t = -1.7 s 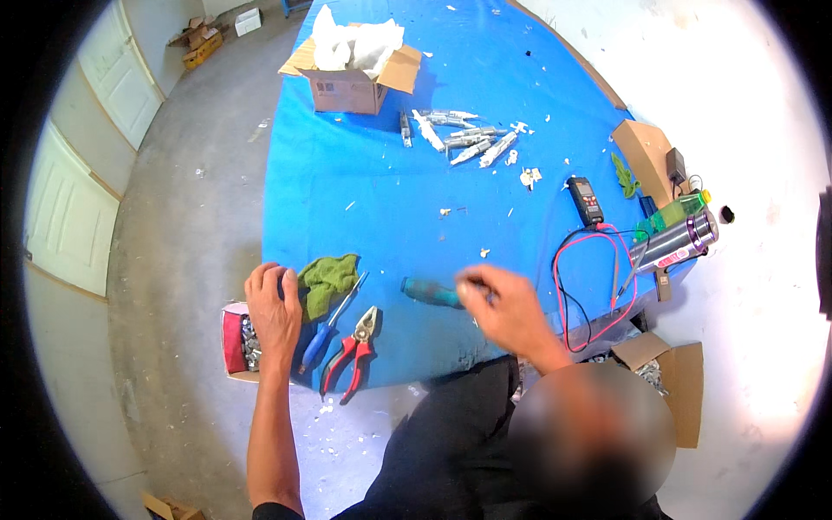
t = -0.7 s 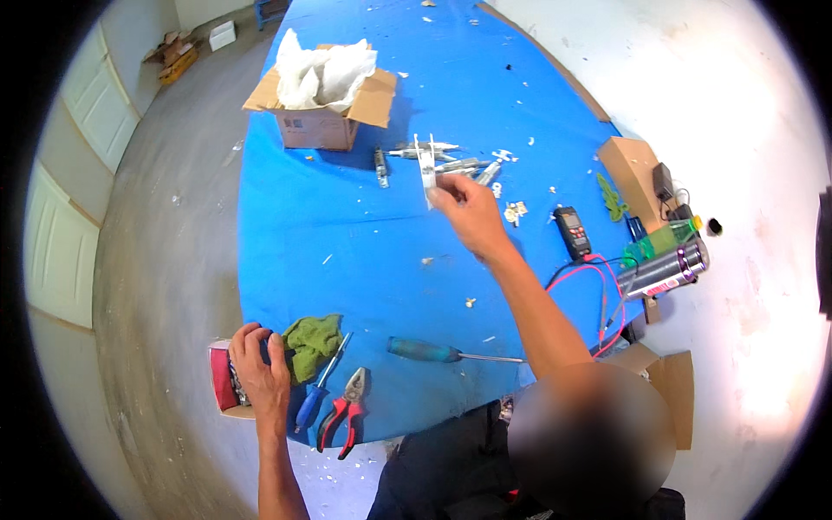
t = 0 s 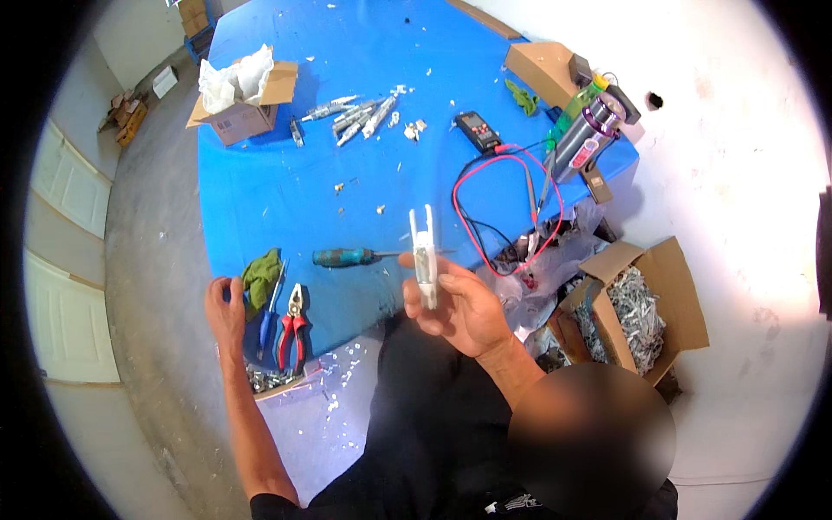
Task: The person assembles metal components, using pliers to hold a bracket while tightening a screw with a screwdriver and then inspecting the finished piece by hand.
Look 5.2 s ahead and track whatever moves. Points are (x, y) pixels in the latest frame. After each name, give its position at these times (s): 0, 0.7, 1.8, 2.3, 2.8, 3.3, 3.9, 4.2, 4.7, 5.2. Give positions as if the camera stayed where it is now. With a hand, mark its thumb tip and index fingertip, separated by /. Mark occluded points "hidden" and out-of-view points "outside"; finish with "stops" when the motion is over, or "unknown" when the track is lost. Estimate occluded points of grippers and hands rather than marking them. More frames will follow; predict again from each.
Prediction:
teal-handled screwdriver: (372, 256) (372, 256) (372, 256) (372, 256) (372, 256) (372, 256) (372, 256) (372, 256) (361, 263) (371, 375)
white forked metal bracket assembly: (424, 253) (403, 374) (412, 386) (418, 388) (427, 385) (436, 388) (421, 376) (421, 343) (425, 313) (419, 308)
left hand: (234, 281)/(226, 279) (379, 365)/(380, 367) (374, 389)/(373, 380) (381, 396)/(379, 388) (402, 396)/(389, 377) (416, 398)/(413, 387) (387, 375)/(377, 363) (344, 289)/(333, 267) (337, 286)/(331, 270) (347, 413)/(341, 393)
right hand: (441, 270)/(406, 258) (416, 371)/(393, 378) (425, 387)/(418, 365) (426, 387)/(422, 365) (426, 389)/(421, 370) (429, 391)/(423, 378) (433, 359)/(423, 356) (445, 323)/(431, 324) (447, 313)/(436, 314) (431, 311)/(426, 307)

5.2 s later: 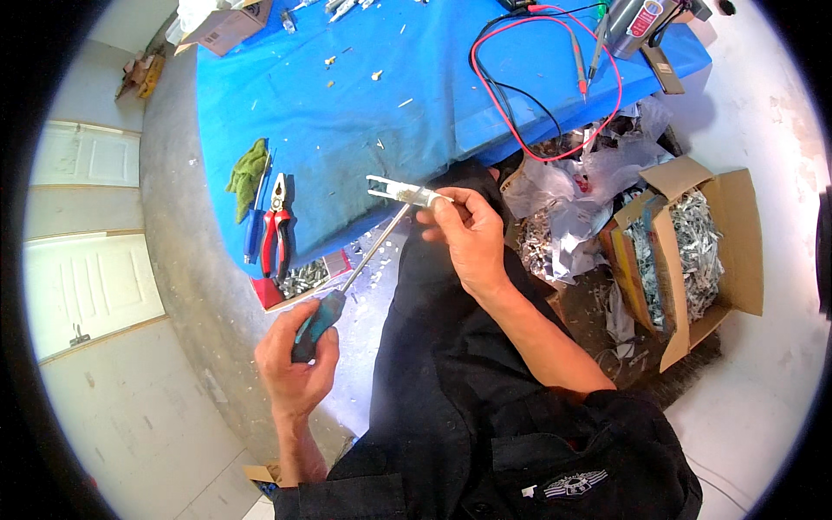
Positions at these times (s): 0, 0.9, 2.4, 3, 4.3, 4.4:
left hand: (322, 330)/(311, 304) (331, 342)/(328, 316) (350, 330)/(341, 296) (336, 306)/(344, 288) (322, 320)/(320, 287) (318, 318)/(314, 285)
right hand: (438, 200)/(434, 195) (420, 213)/(429, 198) (416, 209)/(424, 196) (418, 207)/(427, 194) (413, 212)/(412, 199) (413, 213)/(410, 201)

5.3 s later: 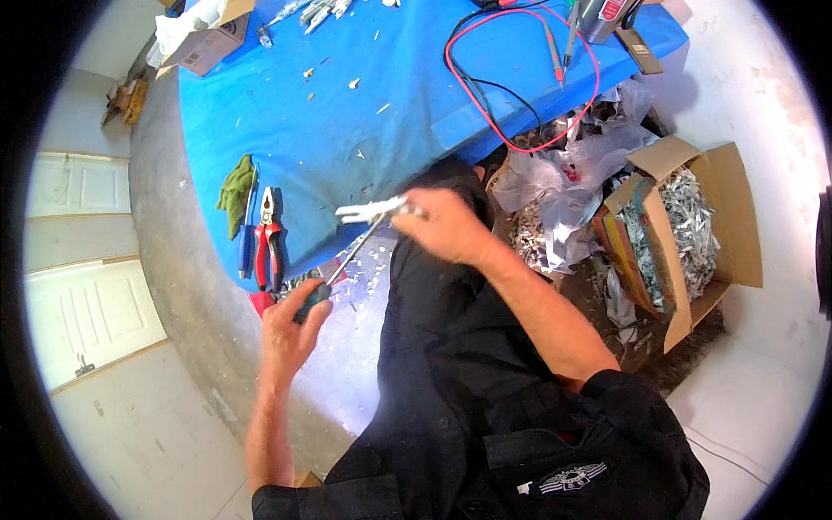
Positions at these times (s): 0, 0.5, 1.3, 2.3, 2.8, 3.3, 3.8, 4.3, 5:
teal-handled screwdriver: (333, 278) (342, 280) (361, 304) (359, 305) (321, 300) (306, 167) stops
white forked metal bracket assembly: (376, 209) (377, 215) (389, 219) (393, 206) (415, 193) (395, 236) (388, 260) (379, 254) (397, 248)
short white metal lever: hidden hidden hidden hidden hidden (423, 239) (411, 262) (409, 254) (422, 257)
left hand: (328, 304)/(318, 283) (336, 311)/(326, 294) (356, 336)/(339, 317) (360, 333)/(342, 315) (323, 332)/(309, 315) (310, 214)/(287, 188) (383, 272)/(370, 248) (381, 263)/(369, 251) (392, 263)/(379, 247)
right hand: (394, 225)/(393, 213) (393, 226)/(392, 214) (406, 232)/(408, 216) (416, 219)/(397, 203) (447, 202)/(422, 195) (431, 231)/(413, 243) (423, 247)/(394, 262) (428, 239)/(388, 245) (436, 247)/(400, 243)

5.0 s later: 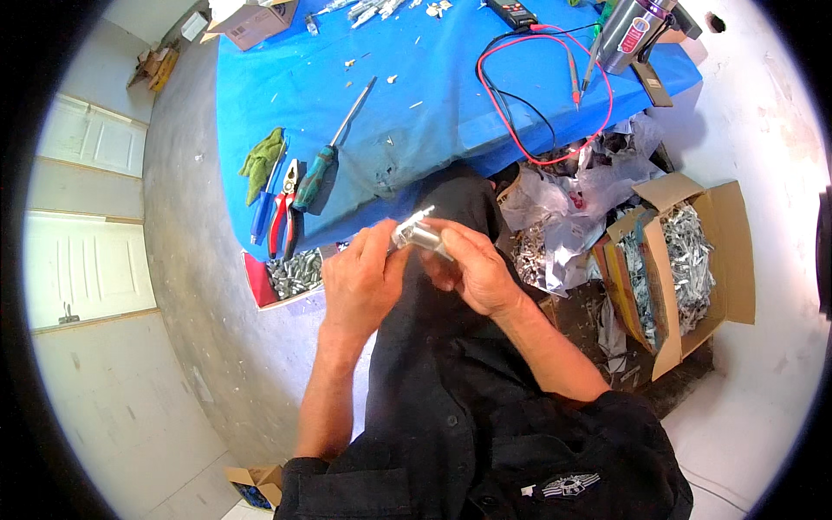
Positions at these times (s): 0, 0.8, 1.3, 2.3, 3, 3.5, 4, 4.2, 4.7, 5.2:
teal-handled screwdriver: (331, 146) (331, 146) (331, 146) (331, 146) (331, 146) (331, 146) (331, 146) (331, 146) (331, 146) (338, 212)
white forked metal bracket assembly: (410, 230) (408, 236) (416, 227) (409, 225) (420, 216) (423, 232) (431, 233) (440, 224) (449, 203) (450, 185)
short white metal lever: (432, 242) hidden hidden (410, 270) (406, 254) (401, 258) (404, 260) (411, 251) (413, 211) (415, 186)
left hand: (402, 245)/(393, 227) (407, 257)/(393, 237) (418, 248)/(401, 229) (387, 250)/(375, 222) (400, 271)/(396, 259) (405, 269)/(397, 267) (406, 276)/(394, 267) (412, 282)/(391, 251) (312, 191)/(291, 176) (312, 258)/(301, 236)
right hand: (446, 233)/(413, 227) (418, 241)/(412, 240) (431, 231)/(420, 229) (421, 248)/(408, 242) (424, 237)/(411, 231) (413, 256)/(404, 237) (419, 257)/(406, 234) (428, 246)/(415, 225) (428, 215)/(427, 199) (429, 192)/(432, 177)

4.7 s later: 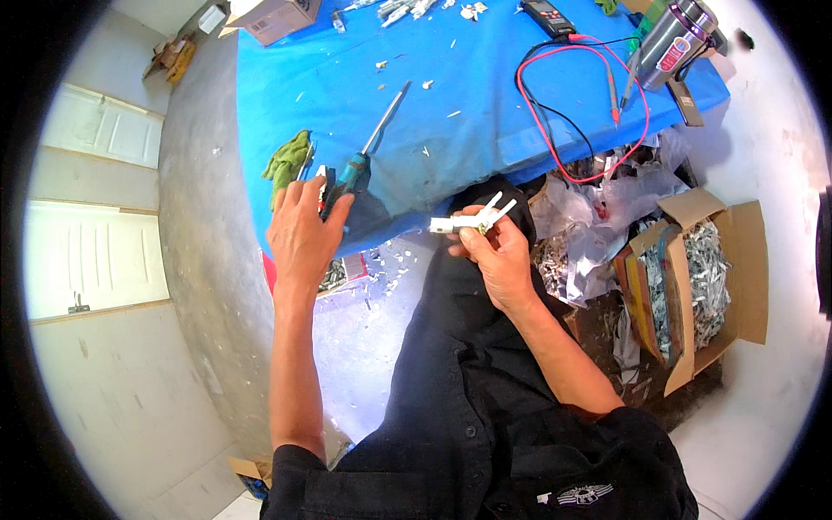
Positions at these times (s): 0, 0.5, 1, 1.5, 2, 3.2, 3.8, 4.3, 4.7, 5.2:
teal-handled screwdriver: (363, 155) (375, 226) (387, 278) (392, 276) (398, 273) (413, 284) (396, 276) (387, 264) (384, 238) (367, 178)
white forked metal bracket assembly: (486, 218) (488, 199) (482, 193) (484, 191) (482, 190) (481, 191) (480, 193) (476, 198) (472, 196) (484, 191)
short white metal lever: (450, 225) (452, 199) (447, 192) (448, 191) (448, 190) (450, 185) (450, 188) stops
left hand: (344, 199)/(321, 182) (344, 271)/(333, 248) (351, 332)/(351, 301) (359, 327)/(366, 301) (362, 327)/(377, 303) (400, 335)/(383, 301) (368, 326)/(372, 294) (346, 312)/(372, 283) (351, 279)/(362, 247) (339, 229)/(346, 189)
right hand: (465, 230)/(464, 212) (467, 207)/(470, 190) (460, 199)/(467, 184) (461, 199)/(466, 185) (459, 199)/(465, 187) (459, 196)/(467, 197) (456, 199)/(465, 193) (455, 203)/(464, 197) (451, 205)/(463, 194) (461, 200)/(466, 191)

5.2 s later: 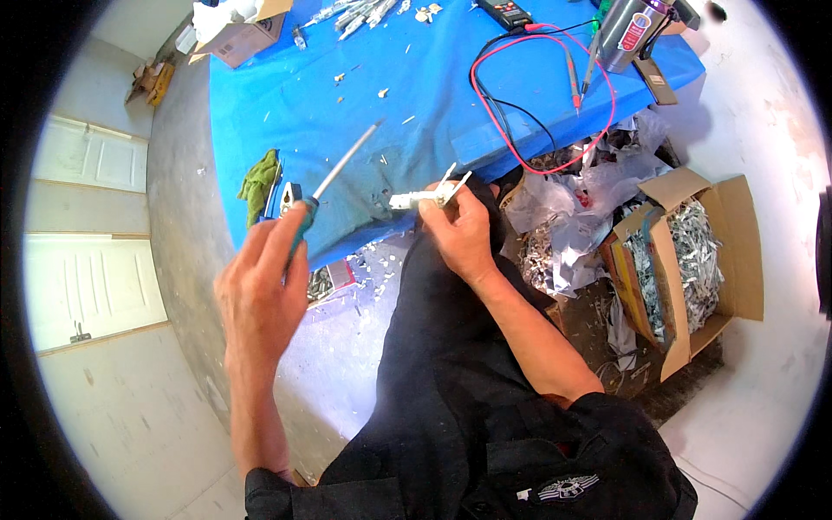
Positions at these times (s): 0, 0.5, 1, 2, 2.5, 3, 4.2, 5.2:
teal-handled screwdriver: (316, 196) (329, 175) stops
white forked metal bracket assembly: (445, 192) (426, 224) (401, 232) (403, 237) (396, 237) (416, 248) (375, 262) (439, 258)
short white metal lever: (410, 199) (392, 245) (404, 257) (410, 266) (403, 268) (426, 298) (498, 253) hidden
left hand: (300, 245)/(300, 208) (329, 214)/(319, 187) (394, 268)/(399, 265) (395, 273)/(396, 269) (385, 264)/(382, 264) (394, 264)/(389, 259) (351, 276)/(350, 276) (418, 283)/(411, 268)
right hand: (422, 204)/(428, 195) (410, 244)/(407, 227) (401, 269)/(398, 248) (403, 278)/(404, 255) (405, 282)/(396, 258) (420, 280)/(402, 263) (507, 232)/(486, 231) (431, 291)/(443, 268)

